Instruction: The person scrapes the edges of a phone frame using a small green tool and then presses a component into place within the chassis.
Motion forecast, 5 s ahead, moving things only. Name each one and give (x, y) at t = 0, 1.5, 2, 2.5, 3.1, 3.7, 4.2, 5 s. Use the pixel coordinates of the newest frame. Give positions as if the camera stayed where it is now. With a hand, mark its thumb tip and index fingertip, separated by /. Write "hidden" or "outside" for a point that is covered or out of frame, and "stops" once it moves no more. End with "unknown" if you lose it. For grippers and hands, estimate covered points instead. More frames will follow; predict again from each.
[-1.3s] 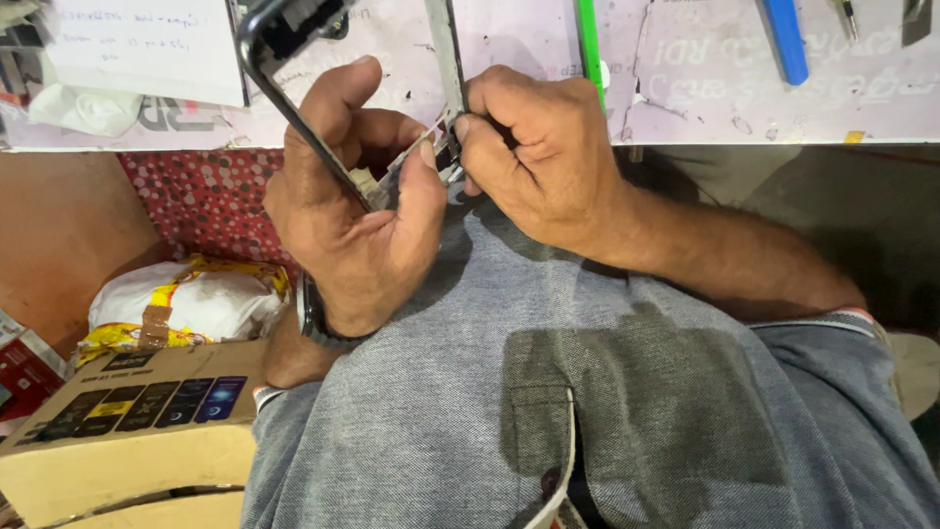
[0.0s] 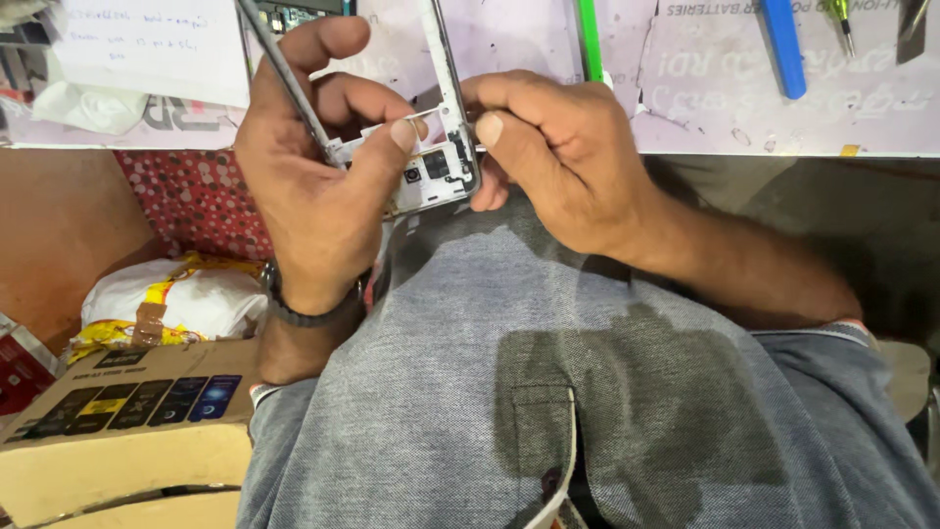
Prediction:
phone chassis frame: (374, 81) (372, 81) (392, 107) (399, 108) (380, 98) (352, 71) (353, 67) (344, 67)
green utility knife: (589, 38) (589, 38) (512, 107) (585, 131) (569, 108) (486, 181) (466, 173) (459, 165)
left hand: (406, 123)/(348, 32) (394, 108)/(342, 43) (368, 104)/(371, 104) (366, 90)/(364, 112) (364, 95)/(359, 99) (343, 84)/(306, 67) (345, 79)/(309, 66) (345, 88)/(294, 36)
right hand: (491, 119)/(455, 113) (535, 84)/(555, 33) (617, 50)/(581, 44) (557, 87)/(552, 50) (568, 62)/(565, 19) (507, 151)/(488, 122) (480, 133)/(462, 109) (476, 131)/(457, 101)

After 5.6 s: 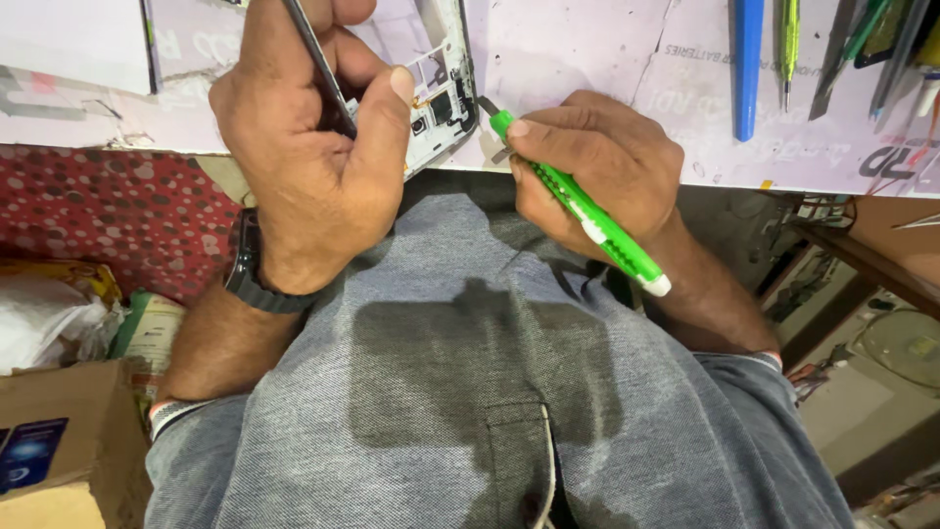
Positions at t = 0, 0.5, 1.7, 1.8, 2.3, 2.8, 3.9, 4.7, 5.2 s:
phone chassis frame: (399, 56) (402, 50) (400, 53) (399, 50) (404, 51) (409, 47) outside outside outside
green utility knife: (577, 200) (568, 190) (580, 193) (577, 188) (583, 194) (581, 202) (608, 142) (616, 136) (621, 110)
left hand: (391, 68)/(355, 9) (386, 67)/(355, 10) (389, 68)/(356, 11) (390, 68)/(357, 11) (387, 66)/(357, 13) (396, 55)/(360, 18) outside (419, 23)/outside (402, 7)/outside
right hand: (515, 141)/(522, 123) (512, 132)/(518, 111) (519, 138)/(527, 120) (518, 133)/(527, 115) (522, 137)/(531, 120) (521, 145)/(527, 129) (546, 110)/(565, 82) (567, 114)/(563, 58) (573, 85)/(580, 32)

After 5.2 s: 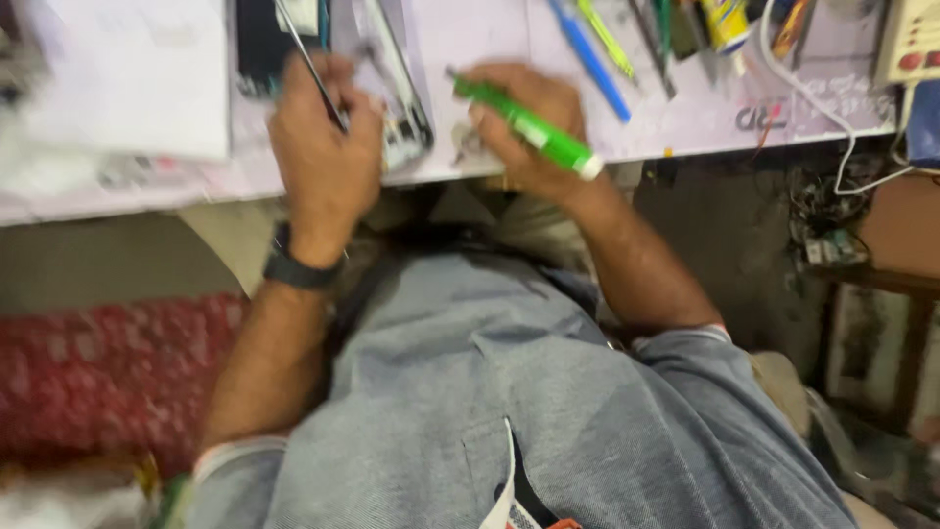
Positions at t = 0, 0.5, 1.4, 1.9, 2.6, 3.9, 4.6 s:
phone chassis frame: (367, 71) (328, 72) (327, 44) (328, 18) (305, 27) outside (357, 45)
green utility knife: (526, 123) (516, 138) (501, 2) (501, 2) (501, 2) (501, 2) (532, 43)
left hand: (364, 90)/(346, 65) (349, 120)/(322, 94) (342, 72)/(312, 43) (341, 44)/(308, 15) (323, 52)/(283, 19) (330, 47)/(285, 8) unknown
right hand: (480, 108)/(474, 76) (464, 130)/(460, 110) (510, 193)/(483, 216) (402, 150)/(409, 178) (431, 141)/(435, 146) (437, 222)/(421, 199) unknown

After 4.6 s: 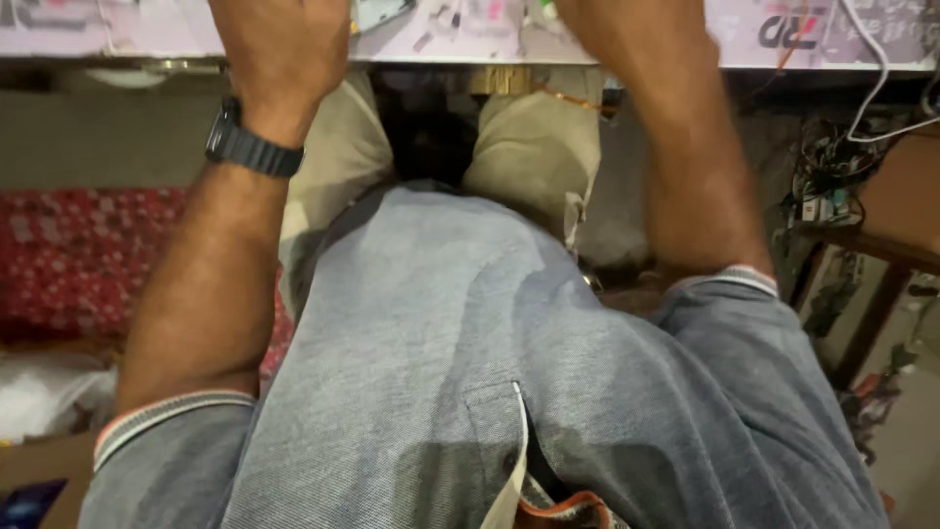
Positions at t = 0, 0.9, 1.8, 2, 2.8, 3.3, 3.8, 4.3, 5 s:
green utility knife: outside (590, 12) outside outside outside outside outside (526, 4) (513, 8)

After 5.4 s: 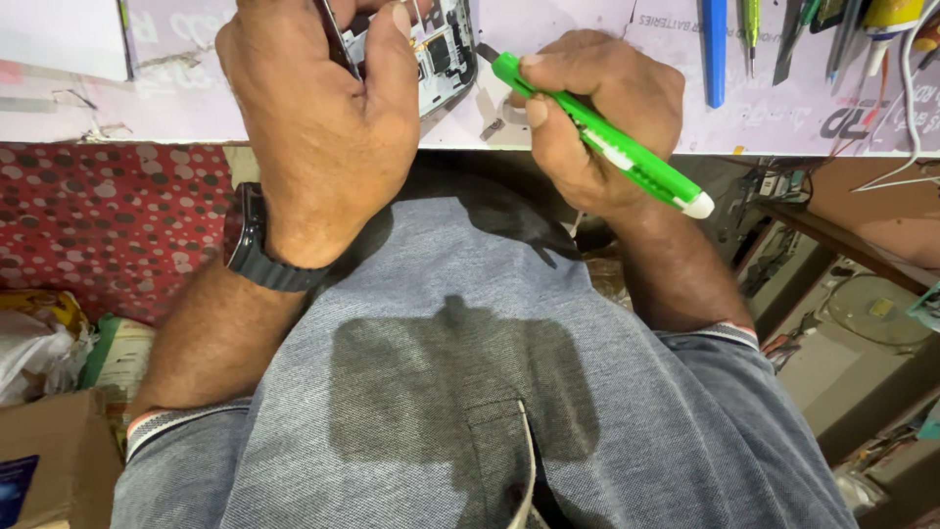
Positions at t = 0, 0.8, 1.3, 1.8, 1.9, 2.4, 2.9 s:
green utility knife: (598, 134) (617, 108) (618, 111) (610, 116) (608, 118) (613, 115) (610, 108)
left hand: (378, 21)/(353, 10) (385, 20)/outside (384, 21)/outside (384, 24)/outside (385, 18)/outside (383, 21)/outside (393, 14)/outside

